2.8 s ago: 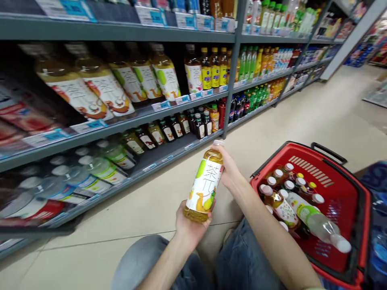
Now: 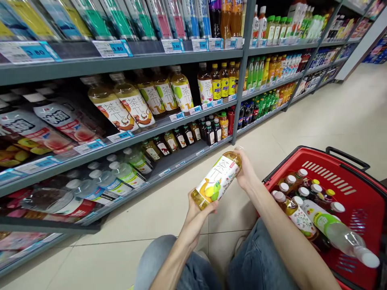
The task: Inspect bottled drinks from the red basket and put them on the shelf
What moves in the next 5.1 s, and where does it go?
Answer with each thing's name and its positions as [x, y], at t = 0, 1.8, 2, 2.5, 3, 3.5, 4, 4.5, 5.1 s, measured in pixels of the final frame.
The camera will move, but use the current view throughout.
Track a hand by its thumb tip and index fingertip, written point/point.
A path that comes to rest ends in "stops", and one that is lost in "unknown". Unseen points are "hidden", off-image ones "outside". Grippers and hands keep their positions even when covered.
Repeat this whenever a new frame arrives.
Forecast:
yellow tea bottle with white and green label: [216, 180] [225, 195] [218, 191] [225, 195] [226, 188] [223, 192] [195, 181] [209, 212] [194, 238]
left hand: [218, 201]/[204, 188] [230, 232]/[227, 211] [217, 218]/[211, 197] [218, 223]/[231, 211] [221, 218]/[232, 210] [215, 229]/[227, 207] [184, 213]/[185, 196] [190, 261]/[191, 223] [185, 275]/[181, 255]
right hand: [234, 151]/[231, 154] [217, 162]/[222, 161] [219, 155]/[222, 159] [226, 159]/[224, 158] [224, 155]/[223, 157] [221, 162]/[217, 160] [196, 142]/[193, 148] [218, 154]/[205, 161] [198, 176]/[194, 181]

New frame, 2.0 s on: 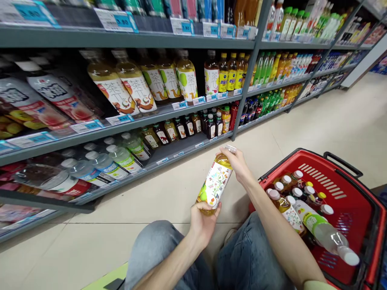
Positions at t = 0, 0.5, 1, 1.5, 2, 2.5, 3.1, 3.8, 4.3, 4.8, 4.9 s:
yellow tea bottle with white and green label: [215, 182] [223, 186] [224, 180] [223, 183] [194, 171] [207, 201] [191, 224] [200, 235] [216, 244] [207, 242] [211, 244]
left hand: [212, 208]/[208, 188] [214, 213]/[227, 203] [217, 209]/[228, 202] [210, 218]/[224, 198] [181, 200]/[183, 185] [186, 244]/[188, 210] [180, 257]/[176, 239] outside/[183, 270] [244, 284]/[205, 240] [215, 284]/[182, 258] [223, 279]/[195, 252]
right hand: [220, 148]/[223, 152] [229, 151]/[225, 151] [226, 148]/[224, 150] [224, 153]/[220, 151] [199, 131]/[196, 137] [221, 145]/[208, 151] [200, 165]/[194, 170] [205, 168]/[202, 171] [202, 182]/[201, 182] [206, 178]/[198, 190] [206, 179]/[199, 191]

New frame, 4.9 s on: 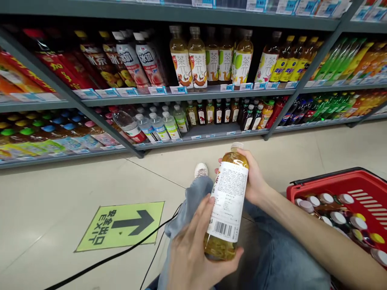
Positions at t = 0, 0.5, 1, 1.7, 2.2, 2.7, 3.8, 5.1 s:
yellow tea bottle with white and green label: [227, 203] [228, 208] [218, 210] [227, 186] [227, 183] [219, 180] [217, 181] [233, 204]
left hand: [229, 239]/[214, 200] [227, 246]/[210, 206] [217, 249]/[198, 208] [222, 214]/[214, 177] [222, 221]/[214, 177] [218, 212]/[199, 184] [206, 208]/[196, 184] [221, 233]/[236, 236]
right hand: [237, 149]/[227, 157] [237, 151]/[228, 158] [237, 150]/[230, 157] [251, 140]/[245, 144] [249, 141]/[243, 145] [248, 141]/[240, 147] [246, 142]/[236, 146] [240, 153]/[240, 157]

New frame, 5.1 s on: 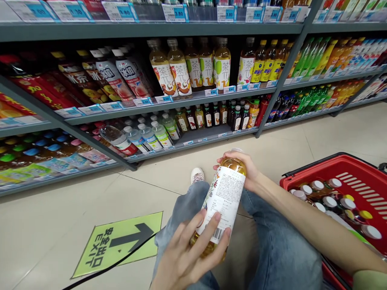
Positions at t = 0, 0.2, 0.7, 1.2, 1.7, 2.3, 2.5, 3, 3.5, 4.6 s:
yellow tea bottle with white and green label: [221, 203] [222, 208] [221, 207] [220, 207] [219, 207] [216, 203] [206, 199] [192, 191] [221, 202] [229, 148]
left hand: [213, 232]/[226, 232] [216, 243]/[221, 251] [212, 244]/[220, 254] [215, 243]/[225, 250] [214, 240]/[225, 247] [201, 234]/[190, 231] [178, 225]/[175, 217] [160, 195]/[174, 195] [206, 216]/[206, 195] [241, 155]/[244, 136]
right hand: [225, 155]/[226, 158] [224, 155]/[223, 160] [223, 155]/[223, 159] [222, 155]/[223, 158] [222, 155]/[223, 158] [238, 151]/[231, 151] [232, 170]/[221, 147] [208, 173]/[214, 158] [227, 155]/[226, 158] [233, 150]/[236, 134]

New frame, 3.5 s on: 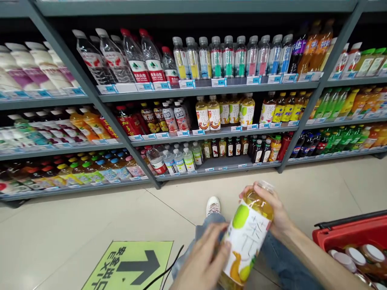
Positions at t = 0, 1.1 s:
yellow tea bottle with white and green label: [247, 238] [256, 182]
left hand: [231, 249]/[230, 227] [267, 191]/[270, 173]
right hand: [254, 188]/[252, 191] [261, 185]/[262, 169]

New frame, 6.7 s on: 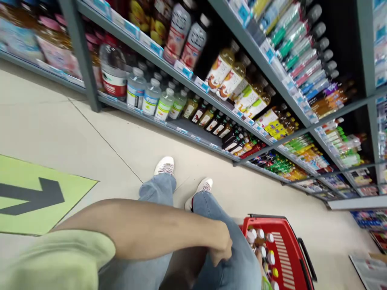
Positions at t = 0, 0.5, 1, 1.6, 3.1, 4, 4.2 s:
yellow tea bottle with white and green label: hidden hidden [275, 203] [254, 202] [246, 222] [246, 229] [240, 226]

